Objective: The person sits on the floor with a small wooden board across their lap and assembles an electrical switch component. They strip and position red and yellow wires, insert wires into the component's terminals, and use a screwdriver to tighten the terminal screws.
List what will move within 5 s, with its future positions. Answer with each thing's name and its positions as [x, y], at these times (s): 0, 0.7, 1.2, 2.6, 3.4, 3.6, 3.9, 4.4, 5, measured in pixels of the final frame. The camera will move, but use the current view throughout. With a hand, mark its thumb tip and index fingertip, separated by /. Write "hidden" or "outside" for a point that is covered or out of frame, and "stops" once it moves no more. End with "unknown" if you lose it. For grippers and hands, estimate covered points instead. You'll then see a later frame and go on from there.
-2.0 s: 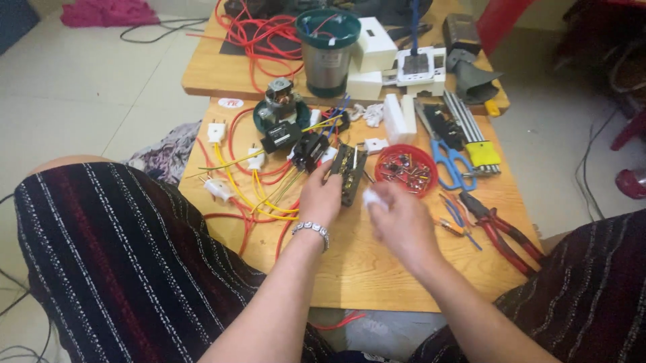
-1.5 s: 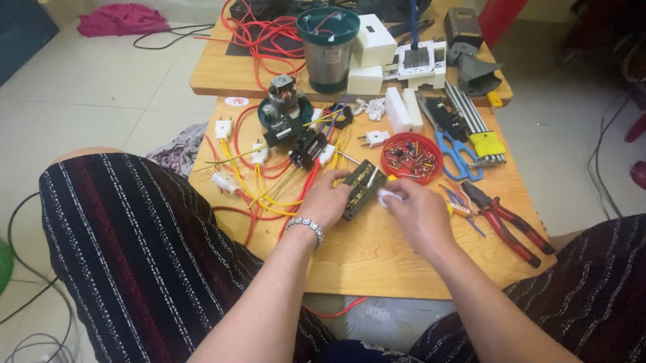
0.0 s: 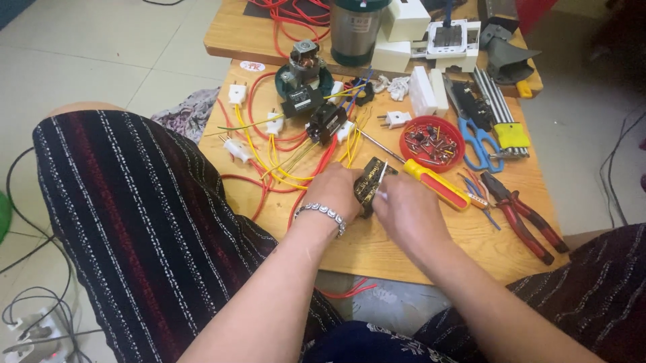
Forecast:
black switch base with brass terminals: [370, 184] [372, 186] [383, 176] [380, 202] [381, 210] [382, 213] [391, 222] [392, 220] [393, 215]
small white tissue wad: [382, 196] [388, 191] [404, 190] [393, 202] [397, 199] [397, 202] [417, 228] [400, 203] [396, 192]
left hand: [356, 209]/[363, 178] [358, 212]/[362, 177] [395, 195]/[363, 172] [384, 222]/[384, 190] [382, 230]/[388, 196] [384, 234]/[393, 191] [390, 240]/[395, 188] [391, 247]/[400, 179] [399, 242]/[382, 180]
right hand: [376, 200]/[382, 197] [381, 198]/[384, 197] [410, 194]/[407, 189] [399, 208]/[394, 199] [402, 204]/[397, 195] [404, 210]/[397, 206] [418, 230]/[419, 232] [402, 201]/[401, 194] [397, 202]/[395, 189]

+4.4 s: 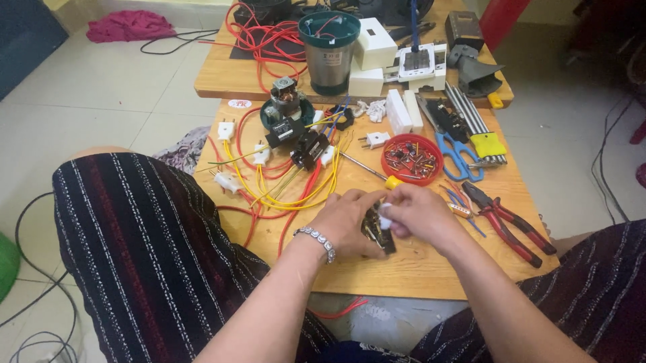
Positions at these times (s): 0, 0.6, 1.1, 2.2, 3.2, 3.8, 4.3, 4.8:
black switch base with brass terminals: [378, 231] [377, 227] [373, 224] [374, 216] [367, 203] [353, 202] [350, 195] [348, 190]
small white tissue wad: [386, 215] [380, 204] [379, 206] [372, 199] [383, 190] [352, 192] [350, 189] [347, 183]
left hand: [378, 258]/[382, 191] [385, 252]/[366, 194] [390, 230]/[348, 199] [358, 228]/[360, 210] [355, 217]/[363, 185] [364, 212]/[361, 179] [360, 209]/[364, 172] [360, 204]/[355, 160]
right hand: [387, 213]/[386, 206] [382, 214]/[379, 202] [381, 212]/[381, 209] [375, 204]/[371, 200] [386, 197]/[383, 188] [361, 196]/[354, 190] [358, 193]/[353, 187] [354, 188]/[353, 183]

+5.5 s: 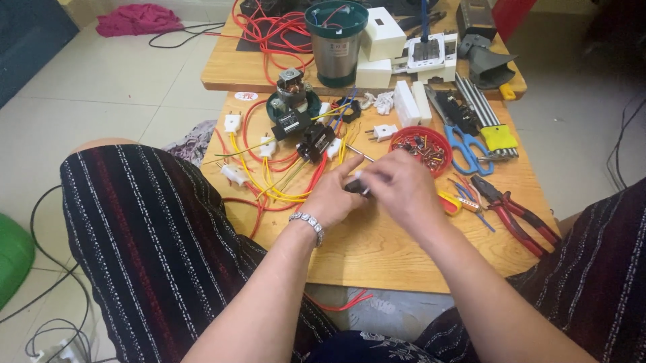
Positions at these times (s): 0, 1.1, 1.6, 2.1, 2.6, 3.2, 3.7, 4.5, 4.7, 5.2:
black switch base with brass terminals: [356, 188] [374, 205] [368, 202] [378, 192] [377, 202] [383, 211] [379, 203] [378, 192] [375, 193] [377, 188]
small white tissue wad: [359, 177] [367, 161] [367, 160] [383, 158] [384, 164] [385, 172] [397, 162] [382, 165] [378, 166] [369, 168]
left hand: [362, 205]/[358, 159] [375, 183]/[374, 177] [374, 183]/[375, 176] [368, 165]/[367, 165] [370, 169]/[374, 176] [369, 172]/[372, 188] [374, 169]/[377, 183] [380, 189]/[371, 174] [377, 177]/[373, 174] [371, 179]/[370, 173]
right hand: [366, 179]/[365, 174] [373, 163]/[371, 155] [375, 166]/[371, 156] [381, 160]/[386, 153] [375, 172]/[369, 160] [375, 177]/[378, 168] [392, 165]/[395, 156] [377, 172]/[372, 161] [374, 171]/[362, 166] [377, 173]/[367, 160]

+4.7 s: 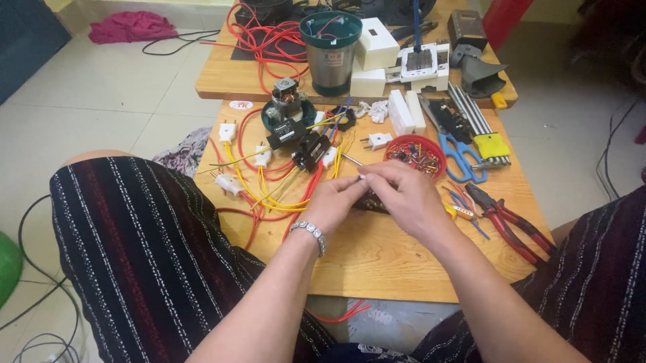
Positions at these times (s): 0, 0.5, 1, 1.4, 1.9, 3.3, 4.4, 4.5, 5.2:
black switch base with brass terminals: [371, 201] [374, 195] [377, 177] [377, 201] [367, 198] [364, 208] [371, 215] stops
small white tissue wad: [375, 174] [366, 176] [402, 156] [391, 169] [392, 162] [393, 173] [376, 177] [378, 175] [387, 175]
left hand: [374, 184]/[370, 182] [368, 186]/[367, 181] [357, 167]/[358, 165] [377, 189]/[371, 186] [369, 188]/[368, 180] [371, 196]/[368, 187] [378, 203]/[375, 195] [379, 201]/[376, 194] [380, 193]/[376, 186]
right hand: [371, 179]/[360, 173] [374, 180]/[364, 168] [402, 157]/[406, 146] [391, 170]/[388, 160] [388, 166]/[388, 155] [398, 169]/[392, 165] [380, 177]/[375, 170] [382, 176]/[376, 170] [388, 169]/[382, 166]

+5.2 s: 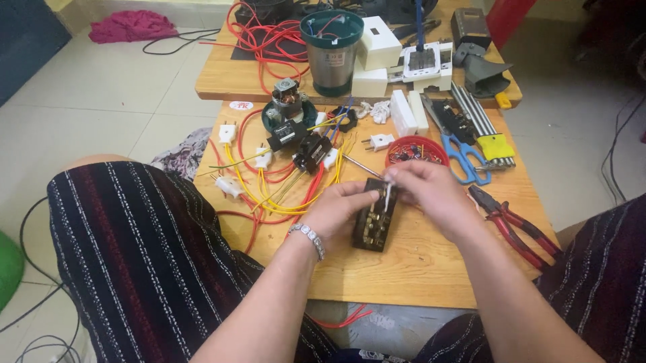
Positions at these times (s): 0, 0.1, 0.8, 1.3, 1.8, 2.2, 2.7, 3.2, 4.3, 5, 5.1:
black switch base with brass terminals: [374, 215] [374, 210] [360, 197] [351, 186] [353, 182] [349, 180] [329, 175] [347, 188] [361, 178] [365, 202] [364, 208]
small white tissue wad: [390, 178] [394, 174] [385, 172] [373, 185] [376, 170] [369, 169] [351, 186] [364, 178] [388, 157] [372, 157] [372, 157]
left hand: [382, 197]/[378, 189] [379, 189]/[375, 182] [356, 168]/[352, 171] [342, 160]/[340, 161] [337, 157]/[345, 161] [332, 155]/[343, 157] [305, 155]/[317, 156] [326, 167]/[341, 169] [351, 156]/[343, 162] [362, 187]/[355, 184] [357, 192]/[348, 188]
right hand: [390, 172]/[385, 169] [393, 169]/[390, 166] [381, 180]/[377, 166] [371, 188]/[371, 178] [373, 176]/[372, 166] [365, 173]/[365, 164] [353, 191]/[353, 182] [365, 180]/[363, 174] [387, 158]/[389, 157] [373, 183]/[378, 167] [372, 199]/[379, 180]

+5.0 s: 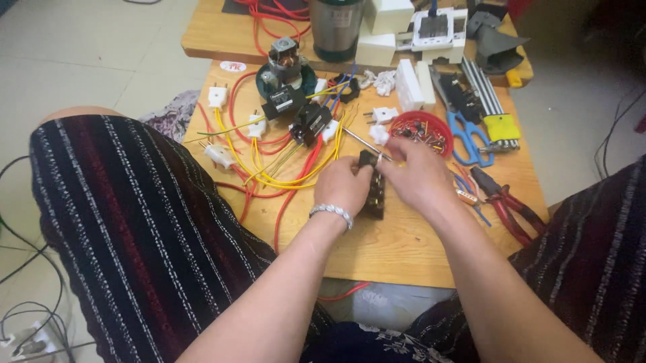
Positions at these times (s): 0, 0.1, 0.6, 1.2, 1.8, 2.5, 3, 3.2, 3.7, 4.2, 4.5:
black switch base with brass terminals: [372, 186] [371, 192] [372, 203] stops
yellow twin wire: [277, 183] [277, 183] [281, 198] [295, 205] [283, 209] [287, 212] [289, 218] [289, 219] [286, 219] stops
left hand: [371, 171]/[362, 167] [366, 176]/[355, 170] [342, 188]/[336, 181] [351, 180]/[353, 166] [352, 188]/[359, 178] [367, 161]/[368, 156] [375, 164]/[373, 161] [374, 170]/[373, 167] [366, 169]/[362, 169] [371, 169]/[370, 165] [377, 177]/[374, 172]
right hand: [383, 167]/[389, 149] [381, 183]/[388, 163] [382, 190]/[379, 174] [376, 165]/[381, 156] [407, 145]/[407, 141] [382, 155]/[383, 154] [384, 153]/[383, 160] [384, 158]/[385, 165] [379, 175]/[372, 163] [383, 170]/[380, 173] [384, 167]/[383, 176]

